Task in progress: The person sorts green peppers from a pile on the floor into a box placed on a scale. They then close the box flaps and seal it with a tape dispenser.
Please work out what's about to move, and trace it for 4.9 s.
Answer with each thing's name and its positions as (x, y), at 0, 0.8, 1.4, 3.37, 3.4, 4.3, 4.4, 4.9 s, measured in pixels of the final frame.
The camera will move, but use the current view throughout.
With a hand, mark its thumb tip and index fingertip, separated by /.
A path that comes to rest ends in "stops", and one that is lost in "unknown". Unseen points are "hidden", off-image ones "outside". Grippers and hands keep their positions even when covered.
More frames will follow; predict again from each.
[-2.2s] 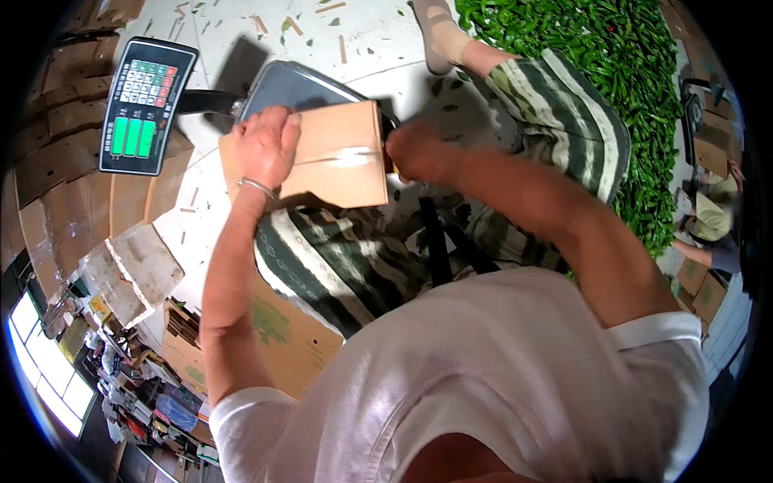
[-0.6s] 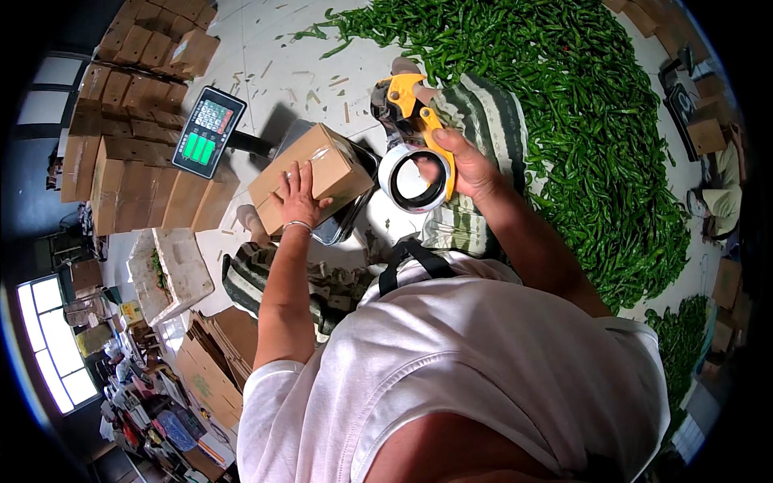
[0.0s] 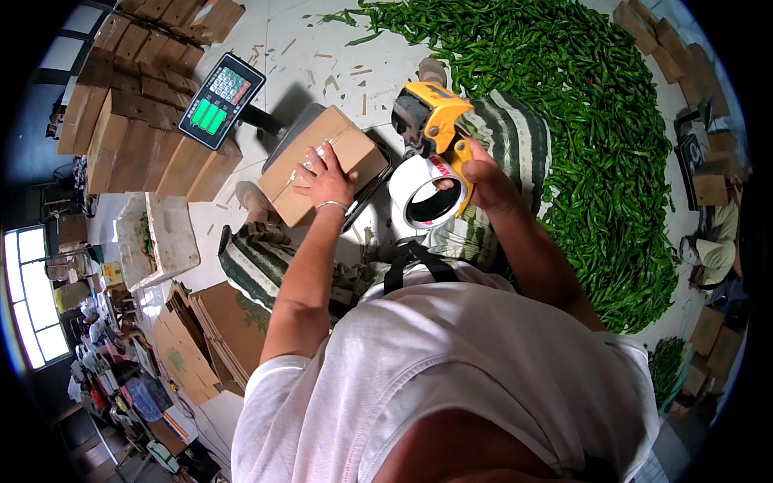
yellow tape dispenser: (437, 139) (445, 135) (392, 151) (428, 146) (428, 146) (425, 129) (427, 139) (456, 122)
used-up white tape roll: (428, 193) (430, 197) (402, 207) (386, 174) (386, 174) (375, 148) (368, 147) (376, 187)
left hand: (353, 176)/(325, 144) (413, 205)/(405, 186) (372, 171)/(374, 173) (366, 191)/(346, 161) (367, 191)/(348, 161) (352, 158)/(362, 136) (342, 157)/(356, 135) (362, 200)/(369, 185)
right hand: (462, 167)/(426, 130) (472, 154)/(432, 149) (407, 197)/(401, 149) (398, 189)/(424, 162) (398, 189)/(424, 162) (407, 180)/(416, 133) (412, 187)/(418, 141) (458, 131)/(467, 115)

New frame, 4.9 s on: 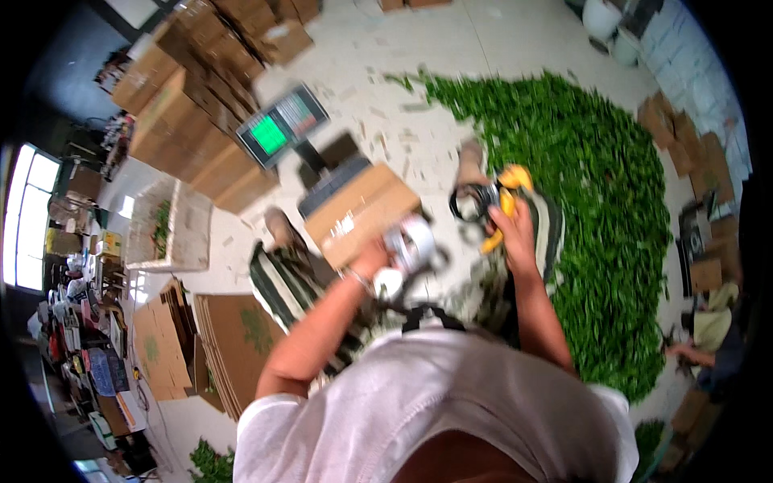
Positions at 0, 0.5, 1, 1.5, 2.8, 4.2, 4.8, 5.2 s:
yellow tape dispenser: (494, 202) (488, 205) (475, 199) (350, 120) (445, 25) (440, 43) (377, 107) (400, 104)
used-up white tape roll: (411, 244) outside hidden hidden hidden hidden hidden hidden
full clear tape roll: hidden (141, 50) (141, 50) (141, 50) (141, 50) (266, 134) (281, 161) (266, 189)
left hand: (396, 252)/(404, 241) outside/(338, 10) (254, 229)/(255, 221) (331, 197)/(334, 193) (120, 79)/(124, 83) (261, 122)/(273, 134) (274, 163)/(281, 170) (258, 188)/(264, 194)
right hand: (494, 209)/(503, 197) (505, 212)/(499, 198) (505, 188)/(480, 191) (405, 111)/(384, 134) (491, 44)/(482, 68) (464, 60)/(472, 96) (420, 122)/(404, 131) (448, 101)/(424, 113)

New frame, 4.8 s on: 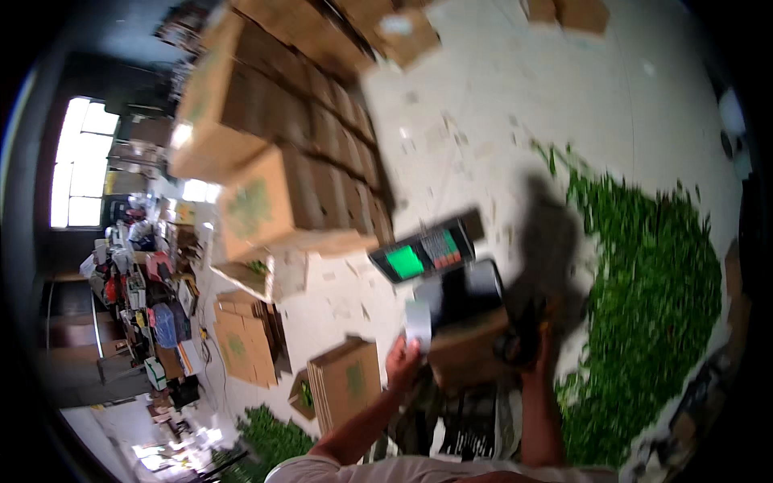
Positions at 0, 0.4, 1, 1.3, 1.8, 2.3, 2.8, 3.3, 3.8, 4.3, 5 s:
yellow tape dispenser: (527, 334) (560, 315) (553, 352) (561, 354) (500, 401) (525, 404) (515, 397) (491, 347) (462, 380) stops
full clear tape roll: (418, 325) (393, 318) (423, 325) (461, 326) (468, 392) (402, 381) (457, 372) (432, 380) (444, 410) (475, 423) (476, 436)
left hand: (415, 343)/(419, 342) (391, 338)/(392, 329) (416, 352)/(423, 339) (457, 348)/(458, 339) (467, 409)/(464, 399) (417, 400)/(415, 393) (452, 392)/(450, 381) (432, 400)/(430, 390) (445, 425)/(448, 421) (427, 430)/(438, 425) (456, 458)/(459, 449)
right hand: (553, 326)/(538, 312) (586, 316)/(563, 305) (580, 352)/(547, 357) (576, 365)/(552, 362) (515, 401)/(496, 406) (542, 410)/(520, 405) (530, 407)/(517, 396) (495, 360)/(497, 350) (464, 425)/(456, 416) (476, 441)/(482, 430) (477, 432)/(475, 419)

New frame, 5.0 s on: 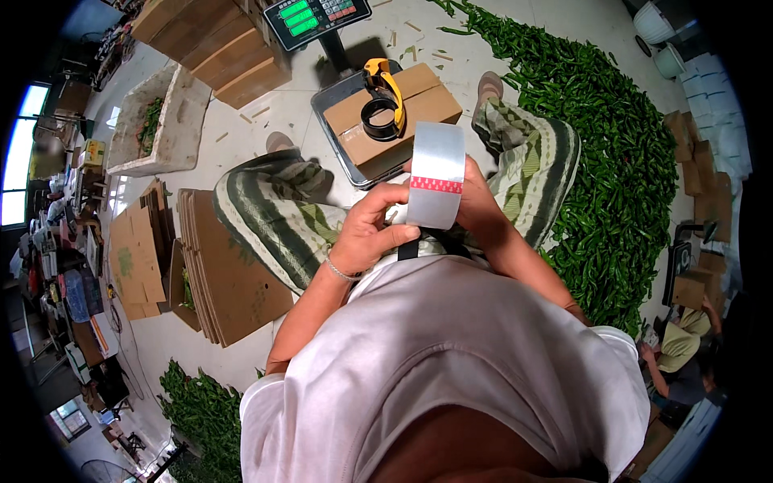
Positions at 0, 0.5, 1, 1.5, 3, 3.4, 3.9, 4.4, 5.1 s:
left hand: (417, 232)/(414, 193) (421, 204)/(415, 172) (404, 184)/(400, 183) (428, 205)/(413, 175) (416, 205)/(404, 192) (415, 209)/(410, 199) (389, 187)/(384, 171) (390, 187)/(387, 185) (402, 196)/(390, 175)
right hand: (436, 161)/(421, 144) (445, 158)/(439, 144) (450, 157)/(449, 143) (454, 155)/(452, 141) (448, 148)/(447, 136) (450, 145)/(451, 135) (449, 146)/(446, 137) (446, 151)/(443, 140) (437, 154)/(434, 144)

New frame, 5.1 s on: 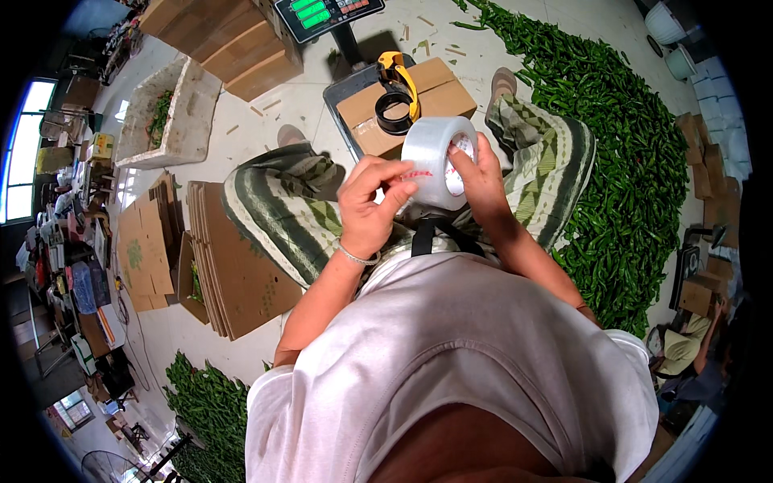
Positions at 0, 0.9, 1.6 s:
yellow tape dispenser: (396, 94) (396, 94) (404, 8)
full clear tape roll: (440, 162) (293, 101) (306, 89)
left hand: (417, 190)/(405, 169) (242, 84)/(248, 79) (249, 63)/(258, 54)
right hand: (453, 149)/(449, 139) (421, 81)/(433, 96) (386, 36)/(419, 3)

